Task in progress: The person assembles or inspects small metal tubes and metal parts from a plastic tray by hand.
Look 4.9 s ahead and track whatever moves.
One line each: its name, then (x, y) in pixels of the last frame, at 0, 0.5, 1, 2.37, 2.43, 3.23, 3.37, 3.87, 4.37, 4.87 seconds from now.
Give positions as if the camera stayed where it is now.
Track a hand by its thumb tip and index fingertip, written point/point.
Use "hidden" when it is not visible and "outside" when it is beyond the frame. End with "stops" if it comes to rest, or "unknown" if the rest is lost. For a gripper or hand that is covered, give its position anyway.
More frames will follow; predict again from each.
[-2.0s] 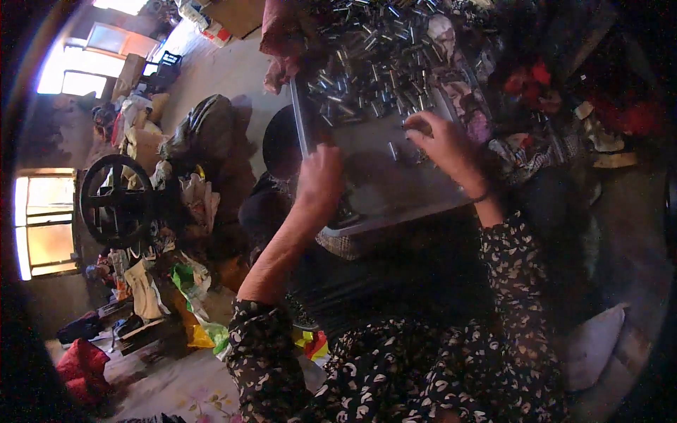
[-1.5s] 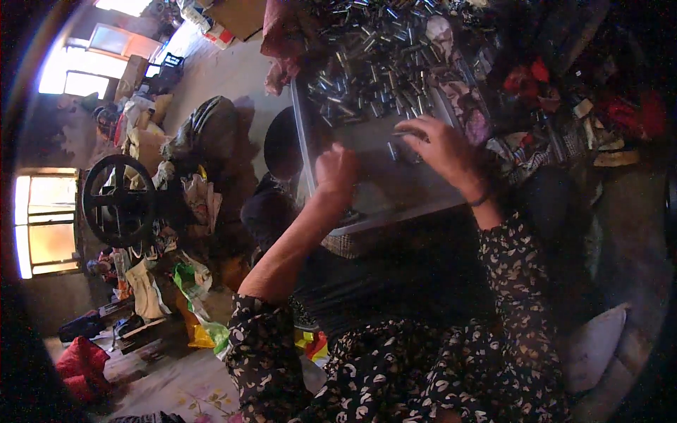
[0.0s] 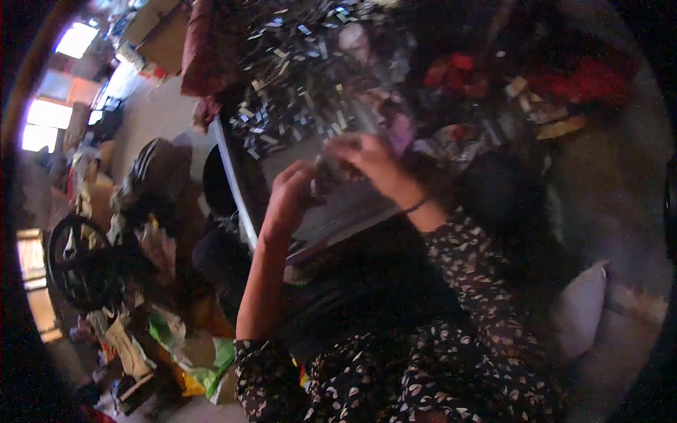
small metal tube: (320, 159) (445, 85) (438, 88) (341, 147) (340, 147) (337, 153) stops
handful of metal tubes: (314, 188) (327, 181) stops
left hand: (313, 169)/(325, 168) (337, 176)/(336, 174) (336, 175)/(337, 176) (325, 160)/(337, 159) (324, 160)/(336, 159) (331, 163)/(337, 169) stops
right hand: (333, 147)/(329, 149) (444, 75)/(446, 79) (439, 74)/(443, 79) (350, 133)/(346, 141) stops

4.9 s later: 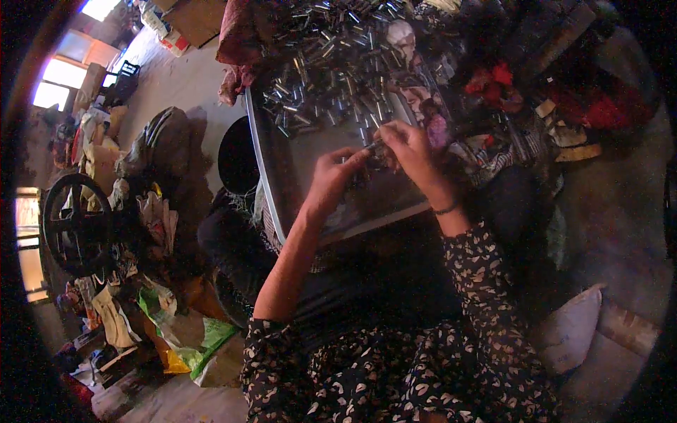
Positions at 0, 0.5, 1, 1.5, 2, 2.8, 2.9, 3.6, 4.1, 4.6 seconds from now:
small metal tube: (372, 146) (372, 147) (416, 118) (413, 133) (409, 148) hidden hidden hidden hidden hidden
handful of metal tubes: (357, 174) (356, 177) (341, 182) hidden hidden hidden hidden hidden hidden (352, 100)
press handwheel with red cloth wrap: (605, 66) (605, 66) (605, 66) (605, 66) (605, 66) (605, 66) (616, 56) (582, 13) (571, 9) (607, 59)
left hand: (366, 155)/(368, 161) (364, 156)/(365, 161) (344, 155)/(356, 156) (386, 157)/(389, 155) (411, 155)/(410, 153) (426, 108)/(428, 113) (422, 96)/(428, 96) (423, 67)/(423, 75) (429, 64)/(421, 73) (342, 72)/(357, 70)
right hand: (382, 130)/(379, 138) (379, 135)/(377, 139) (431, 110)/(433, 107) (450, 115)/(448, 113) (414, 135)/(414, 136) (631, 98)/(649, 108) (619, 76)/(643, 93) unknown

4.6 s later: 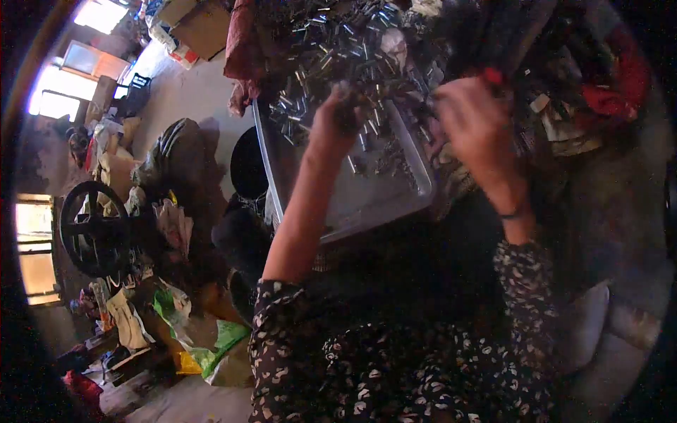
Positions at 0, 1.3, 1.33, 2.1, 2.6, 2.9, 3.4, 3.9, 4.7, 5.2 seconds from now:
handful of metal tubes: (348, 112) (338, 184) (334, 185) (267, 189) (275, 192) hidden hidden hidden hidden hidden
small metal tube: hidden hidden hidden hidden hidden hidden (370, 143) (361, 141) (360, 136) (349, 145)
left hand: (337, 85)/(352, 83) (323, 157)/(344, 155) (318, 159)/(338, 157) (246, 172)/(261, 157) (262, 164)/(277, 159) (269, 150)/(272, 149) (305, 166)/(297, 166) (314, 157)/(300, 154) (343, 159)/(344, 146) (337, 155)/(344, 153)
right hand: (448, 104)/(442, 93) (361, 141)/(362, 129) (356, 140)/(357, 128) (365, 127)/(362, 119) (376, 125)/(375, 116) (373, 136)/(369, 126) (369, 149)/(365, 139) (365, 145)/(362, 135) (370, 133)/(363, 130) (358, 133)/(355, 134)

